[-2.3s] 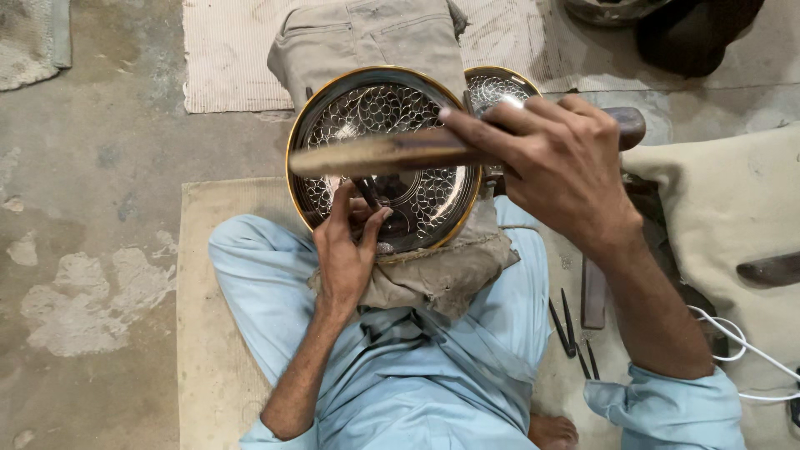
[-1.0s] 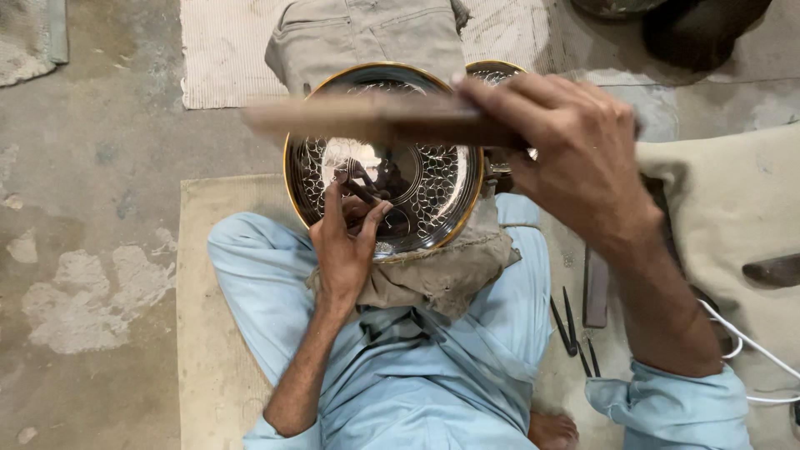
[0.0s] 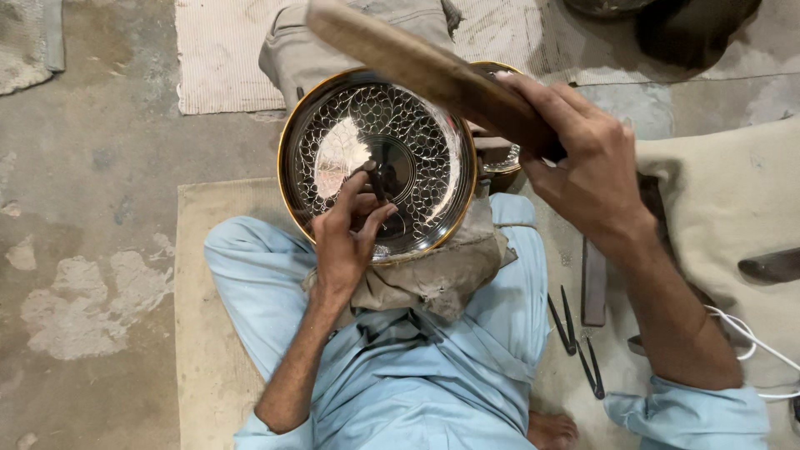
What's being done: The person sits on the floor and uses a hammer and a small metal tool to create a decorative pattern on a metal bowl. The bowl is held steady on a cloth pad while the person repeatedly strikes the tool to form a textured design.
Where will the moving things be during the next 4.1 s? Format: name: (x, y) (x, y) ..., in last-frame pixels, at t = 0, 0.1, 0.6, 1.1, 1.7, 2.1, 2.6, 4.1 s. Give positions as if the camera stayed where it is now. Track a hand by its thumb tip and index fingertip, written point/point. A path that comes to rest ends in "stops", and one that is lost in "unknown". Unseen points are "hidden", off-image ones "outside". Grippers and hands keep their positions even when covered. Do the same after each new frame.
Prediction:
wooden striking stick: (452, 85) (505, 143) (486, 115) (516, 159) (494, 192) (487, 171) (500, 178) (467, 142)
small metal chisel: (376, 185) (380, 187) (387, 183) (403, 195) (412, 200) (393, 195) (401, 202) (361, 194)
left hand: (388, 208)/(369, 172) (390, 210)/(375, 172) (388, 210)/(377, 170) (397, 219)/(408, 178) (392, 220)/(415, 183) (384, 222)/(393, 178) (390, 225)/(402, 185) (372, 219)/(350, 182)
right hand: (527, 143)/(514, 77) (543, 148)/(503, 110) (540, 170)/(531, 110) (531, 197)/(529, 153) (537, 216)/(531, 182) (523, 210)/(524, 164) (534, 204)/(532, 162) (494, 142)/(439, 121)

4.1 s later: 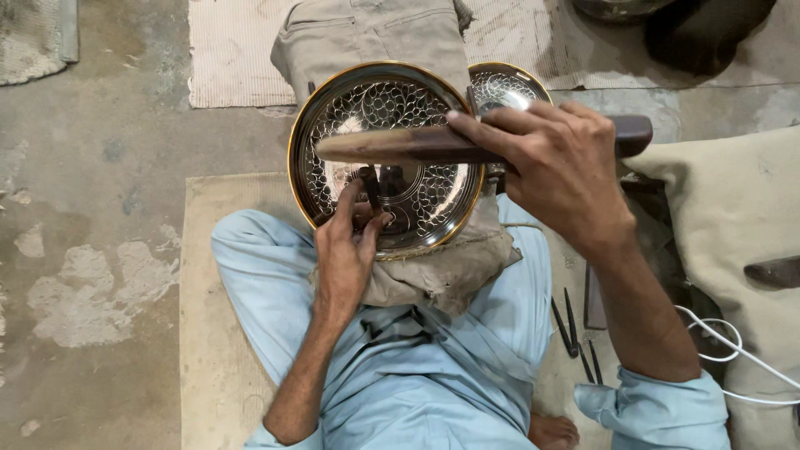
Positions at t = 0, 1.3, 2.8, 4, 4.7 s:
wooden striking stick: (481, 143) (441, 114) (474, 140) (558, 206) (519, 198)
small metal chisel: (372, 191) (365, 199) (385, 193) (434, 208) (406, 192)
left hand: (382, 217)/(362, 179) (387, 218)/(356, 185) (390, 220)/(378, 177) (407, 230)/(435, 192) (394, 216)/(414, 174)
right hand: (508, 144)/(454, 121) (496, 148)/(470, 83) (528, 160)/(494, 111) (533, 235)/(552, 209) (508, 235)/(529, 217)

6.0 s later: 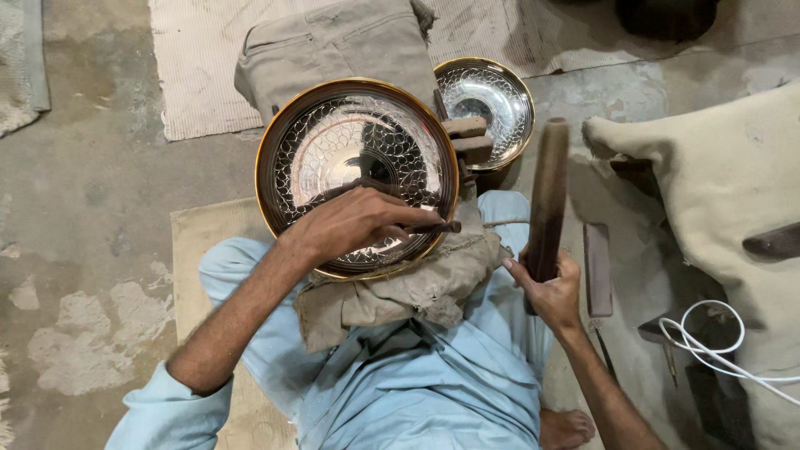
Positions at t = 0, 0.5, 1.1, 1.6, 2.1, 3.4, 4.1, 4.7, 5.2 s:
wooden striking stick: (546, 215) (493, 258) (518, 257) (511, 271) (535, 272) (523, 134) (460, 151) (420, 126) (465, 144)
small metal chisel: (435, 228) (424, 241) (434, 235) (434, 253) (432, 249) (386, 199) (359, 189) (345, 190) (367, 188)
left hand: (403, 243)/(439, 216) (401, 234)/(442, 230) (401, 237)/(439, 220) (395, 241)/(438, 238) (391, 240)/(439, 230) (374, 222)/(387, 181) (361, 212)/(356, 177) (364, 211)/(336, 180) (375, 217)/(360, 177)
right hand: (508, 264)/(518, 263) (508, 257)/(519, 251) (514, 254)/(526, 245) (514, 257)/(523, 253) (510, 256)/(522, 249) (508, 206)/(532, 151) (498, 159)/(447, 119) (455, 135)/(407, 92) (499, 153)/(459, 112)

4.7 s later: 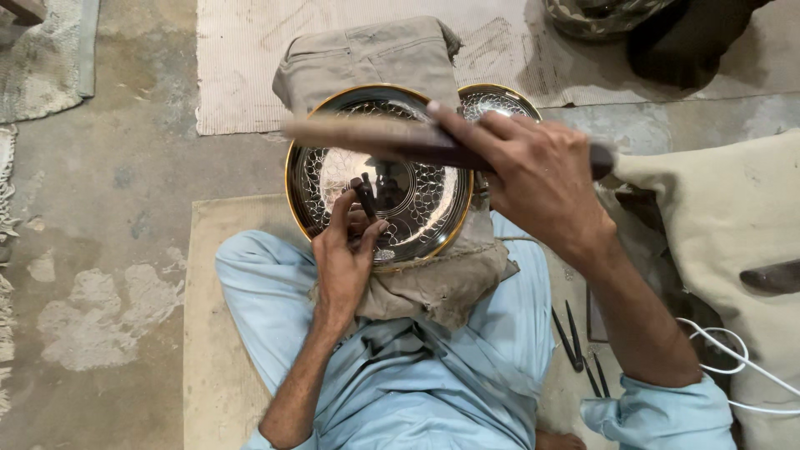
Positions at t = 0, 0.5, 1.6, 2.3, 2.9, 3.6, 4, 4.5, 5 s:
wooden striking stick: (448, 146) (487, 166) (558, 215) (545, 290) (536, 251) (528, 270) (507, 239) (511, 189) (444, 123)
small metal chisel: (365, 200) (386, 201) (429, 222) (435, 260) (441, 236) (446, 250) (433, 223) (381, 201) (366, 206)
left hand: (382, 223)/(358, 190) (392, 229)/(380, 189) (381, 241)/(429, 207) (402, 251)/(446, 243) (413, 246)/(451, 223) (396, 251)/(450, 235) (395, 238)/(437, 207) (389, 223)/(377, 184) (386, 222)/(360, 190)
right hand: (480, 157)/(439, 113) (519, 177)/(485, 136) (527, 249)/(537, 227) (526, 272)/(536, 258) (538, 274)/(551, 254) (527, 271)/(533, 258) (530, 264)/(537, 239) (537, 231)/(539, 191) (502, 156)/(481, 98)

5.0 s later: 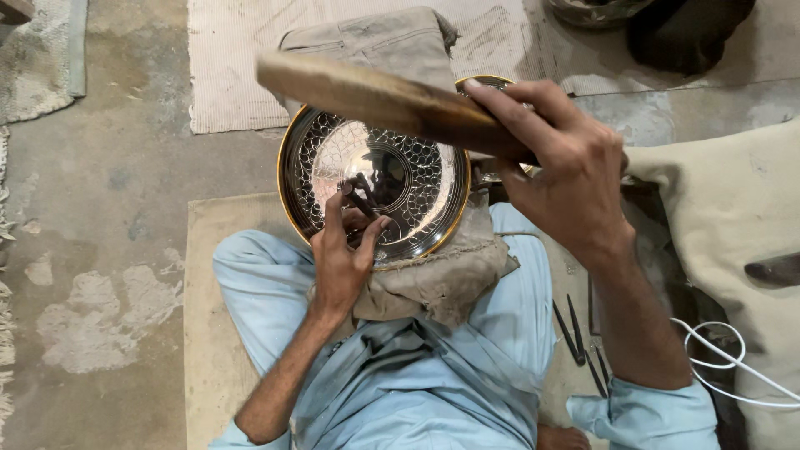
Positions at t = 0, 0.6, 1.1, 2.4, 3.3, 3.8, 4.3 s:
wooden striking stick: (438, 116) (438, 120) (476, 134) (544, 188) (546, 242) (535, 170) (422, 140)
small metal chisel: (360, 202) (377, 198) (387, 197) (415, 213) (402, 213) (352, 189) (353, 193)
left hand: (382, 218)/(354, 186) (388, 220)/(367, 182) (391, 225)/(382, 186) (394, 242)/(412, 203) (371, 221)/(408, 199) (373, 208)/(347, 176) (375, 208)/(348, 185)
right hand: (498, 149)/(475, 89) (503, 158)/(466, 116) (524, 184)/(502, 138) (527, 236)/(540, 189) (536, 264)/(548, 246) (516, 234)/(535, 211) (468, 156)/(433, 107)

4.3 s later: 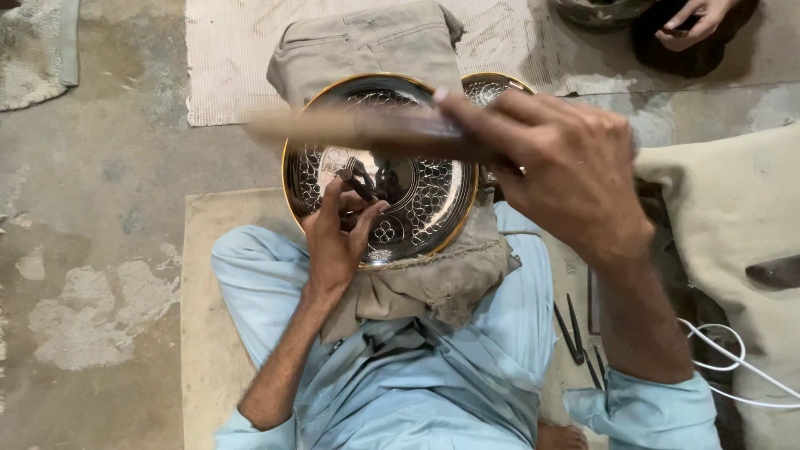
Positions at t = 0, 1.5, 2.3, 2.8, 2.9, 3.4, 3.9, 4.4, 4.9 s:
wooden striking stick: (435, 135) (516, 118) (539, 224) (521, 192) (519, 174) (493, 162) (463, 142) (455, 140) (455, 143)
small metal chisel: (360, 188) (399, 186) (431, 211) (401, 181) (400, 178) (403, 186) (380, 184) (367, 181) (388, 181)
left hand: (382, 204)/(356, 179) (393, 215)/(392, 174) (396, 224)/(434, 197) (390, 208)/(398, 162) (388, 207)/(394, 164) (391, 208)/(400, 169) (383, 206)/(380, 165) (379, 208)/(355, 167) (384, 209)/(379, 170)
right hand: (480, 152)/(448, 102) (553, 190)/(566, 125) (523, 248)/(539, 230) (530, 240)/(545, 209) (527, 232)/(551, 189) (542, 202)/(540, 147) (514, 167)/(504, 123) (494, 151)/(456, 108) (510, 165)/(486, 117)

